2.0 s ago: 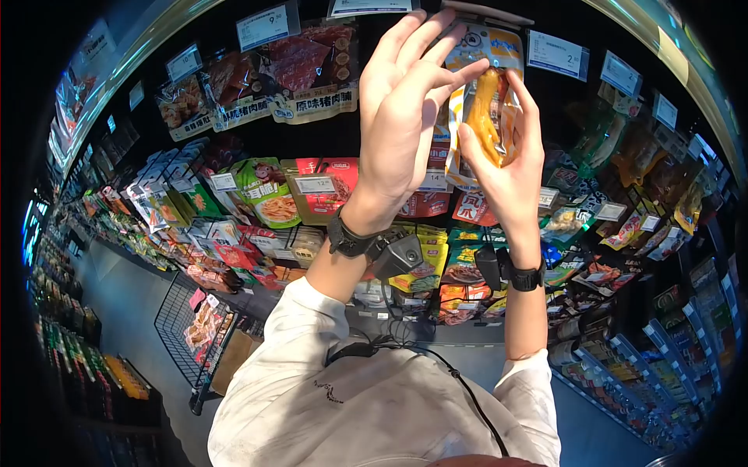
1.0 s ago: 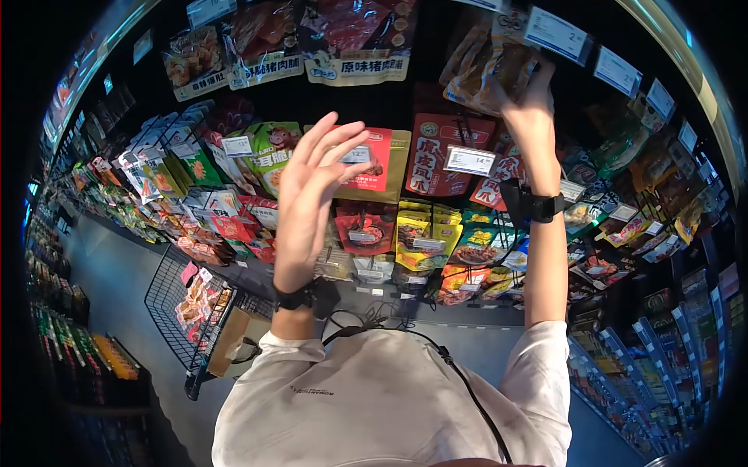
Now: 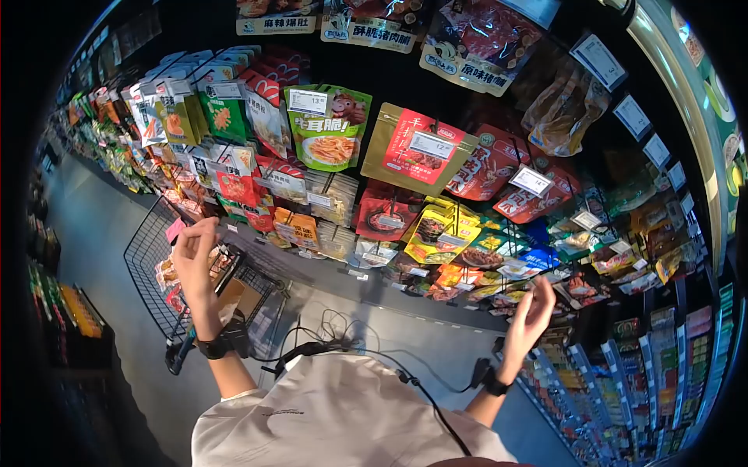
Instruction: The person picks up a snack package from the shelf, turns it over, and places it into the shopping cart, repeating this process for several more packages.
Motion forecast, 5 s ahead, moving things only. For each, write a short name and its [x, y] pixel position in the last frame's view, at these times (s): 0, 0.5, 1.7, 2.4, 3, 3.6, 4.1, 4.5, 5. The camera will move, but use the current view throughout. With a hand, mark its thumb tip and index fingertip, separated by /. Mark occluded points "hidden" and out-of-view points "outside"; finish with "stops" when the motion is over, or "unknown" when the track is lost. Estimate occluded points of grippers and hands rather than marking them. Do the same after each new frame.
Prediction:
yellow-striped clear snack pouch: hidden hidden [218, 269] [181, 233] [259, 237] [382, 277] [444, 239] [560, 230] [616, 167]
left hand: [205, 227]/[207, 231] [140, 251]/[145, 253] [219, 282]/[222, 282] [172, 237]/[169, 237] [247, 266]/[248, 243] [376, 261]/[381, 225] [458, 219]/[463, 214] [573, 198]/[575, 187] [637, 151]/[628, 101]
right hand: [528, 295]/[545, 279] [466, 279]/[466, 266] [308, 252]/[322, 242] [331, 266]/[340, 256] [377, 321]/[371, 305] [382, 299]/[385, 267] [419, 252]/[477, 213] [543, 245]/[576, 215] [603, 164]/[635, 150]

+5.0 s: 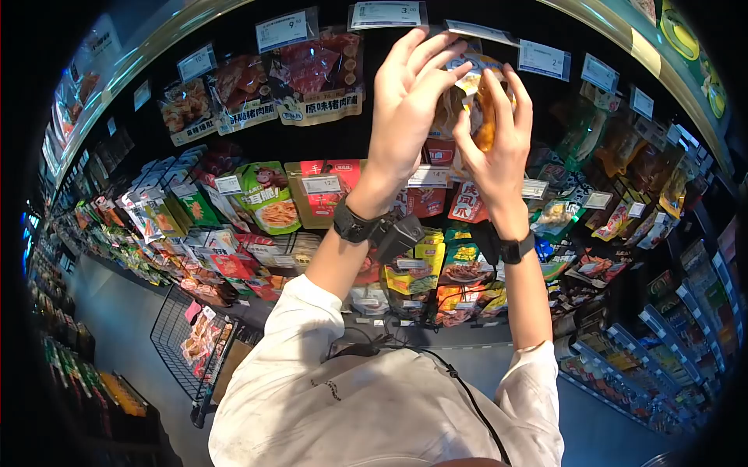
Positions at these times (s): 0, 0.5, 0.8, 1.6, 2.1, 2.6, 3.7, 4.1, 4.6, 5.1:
yellow-striped clear snack pouch: [478, 107] [464, 90] [460, 99] [460, 91] [456, 99] stops
yellow-striped clear snack pouch: hidden hidden hidden hidden hidden hidden [201, 344] [198, 339] [148, 299] [290, 348]
left hand: [452, 70]/[430, 30] [446, 58]/[423, 21] [450, 76]/[426, 39] [213, 226]/[213, 203] [192, 272]/[194, 258] [136, 344]/[136, 336] [207, 344]/[191, 348] [185, 345]/[186, 345] [144, 308]/[145, 305] [274, 369]/[274, 351]
right hand: [466, 115]/[489, 74] [456, 96]/[468, 57] [449, 99]/[457, 64] [428, 105]/[439, 67] [423, 288]/[426, 261] [394, 317]/[393, 308] [230, 292]/[237, 289] [232, 293]/[239, 290] [292, 332]/[293, 328] [320, 365]/[316, 340]

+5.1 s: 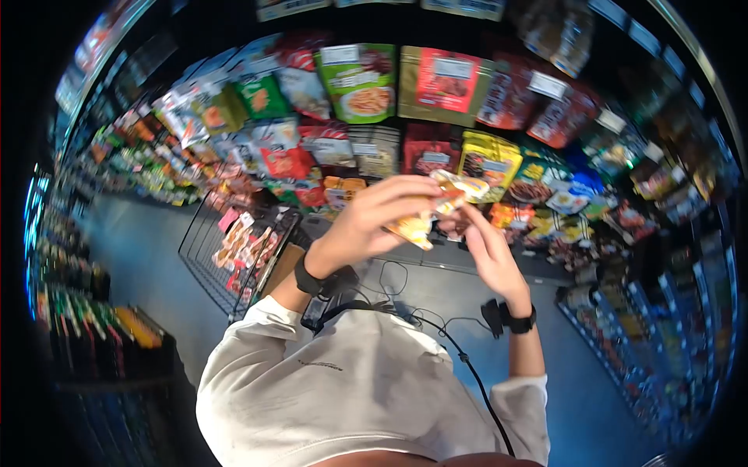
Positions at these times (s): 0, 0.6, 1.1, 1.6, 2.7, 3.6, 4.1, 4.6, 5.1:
yellow-striped clear snack pouch: [437, 208] [497, 145] [551, 103] [602, 65] [579, 36] [567, 41] [565, 41] [551, 32] [553, 37]
left hand: [417, 231]/[435, 204] [466, 157]/[466, 100] [545, 64]/[544, 57] [609, 31]/outside [551, 43]/[546, 29] [558, 5]/[558, 7] [564, 13]/[572, 23] outside/[552, 5] [554, 1]/[559, 12]
right hand: [464, 229]/[455, 206] [495, 156]/[495, 143] [530, 108]/[590, 80] [604, 66]/[626, 47] [584, 34]/[606, 25] [584, 21]/[566, 17] [580, 34]/[569, 27] [597, 24]/[581, 15] [586, 20]/[565, 15]

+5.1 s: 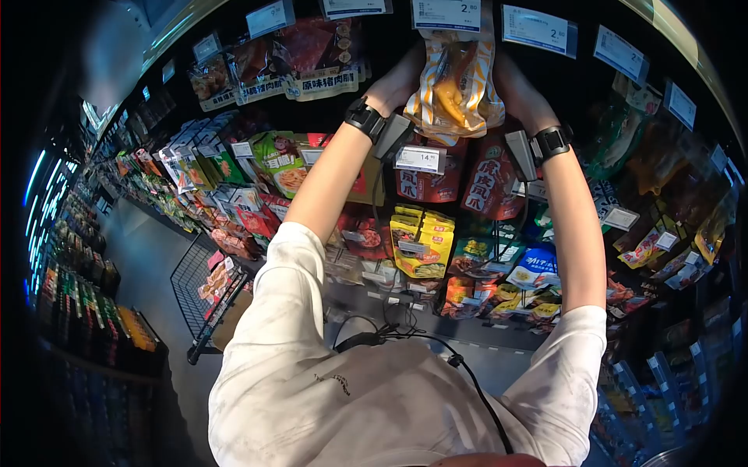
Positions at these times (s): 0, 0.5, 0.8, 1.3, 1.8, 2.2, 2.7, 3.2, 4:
yellow-striped clear snack pouch: hidden hidden hidden hidden hidden hidden [240, 287] [238, 288] [193, 240]
left hand: [432, 36]/[455, 47] [423, 38]/[444, 47] [425, 57]/[451, 60] [411, 58]/[445, 66] [333, 137]/[348, 116] [170, 226]/[179, 223] [211, 275]/[214, 276] [231, 296]/[231, 301] [187, 243]/[191, 244]
right hand: [481, 45]/[460, 50] [492, 50]/[475, 52] [496, 70]/[471, 65] [493, 77]/[467, 77] [511, 142]/[509, 109] [382, 242]/[380, 245] [234, 229]/[239, 230] [220, 232]/[227, 233] [234, 260]/[241, 260]

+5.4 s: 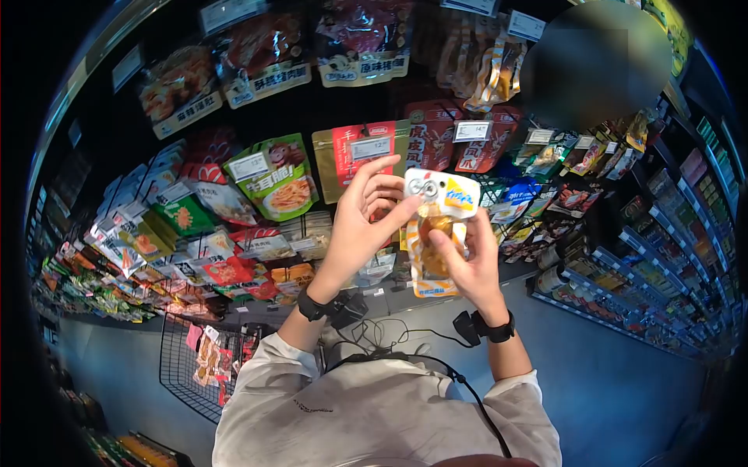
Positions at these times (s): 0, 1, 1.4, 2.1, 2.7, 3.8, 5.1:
yellow-striped clear snack pouch: [439, 232] [522, 169] [525, 165] [531, 161] [536, 158] [533, 124] [498, 55]
left hand: [413, 195]/[407, 167] [528, 161]/[523, 148] [510, 119]/[507, 111] [496, 81]/[486, 72] [506, 85]/[499, 78] [512, 57]/[502, 37] [520, 69]/[521, 39]
right hand: [433, 235]/[445, 205] [534, 161]/[543, 129] [537, 154]/[548, 126] unknown

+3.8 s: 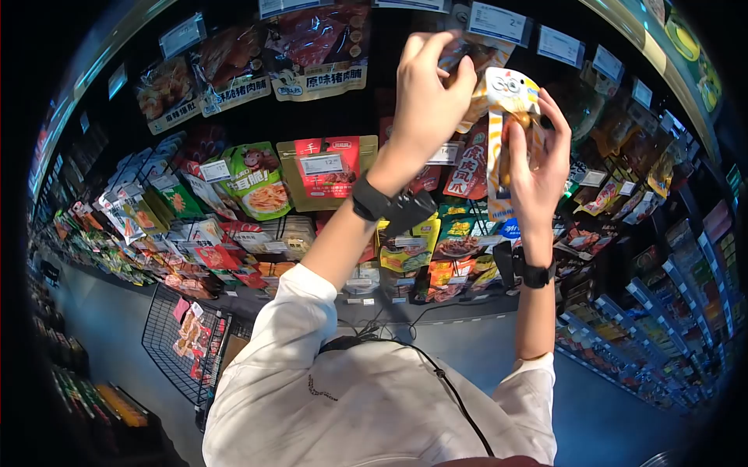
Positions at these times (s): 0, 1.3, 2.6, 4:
yellow-striped clear snack pouch: [479, 75] hidden [444, 61] hidden
yellow-striped clear snack pouch: [514, 149] [483, 63] [481, 66] [454, 73]
left hand: [469, 62]/[458, 37] [473, 75]/[476, 36] [442, 78]/[437, 69] [465, 63]/[445, 42]
right hand: [513, 127]/[538, 101] [451, 74]/[472, 40] [477, 62]/[503, 47] [437, 53]/[471, 33]

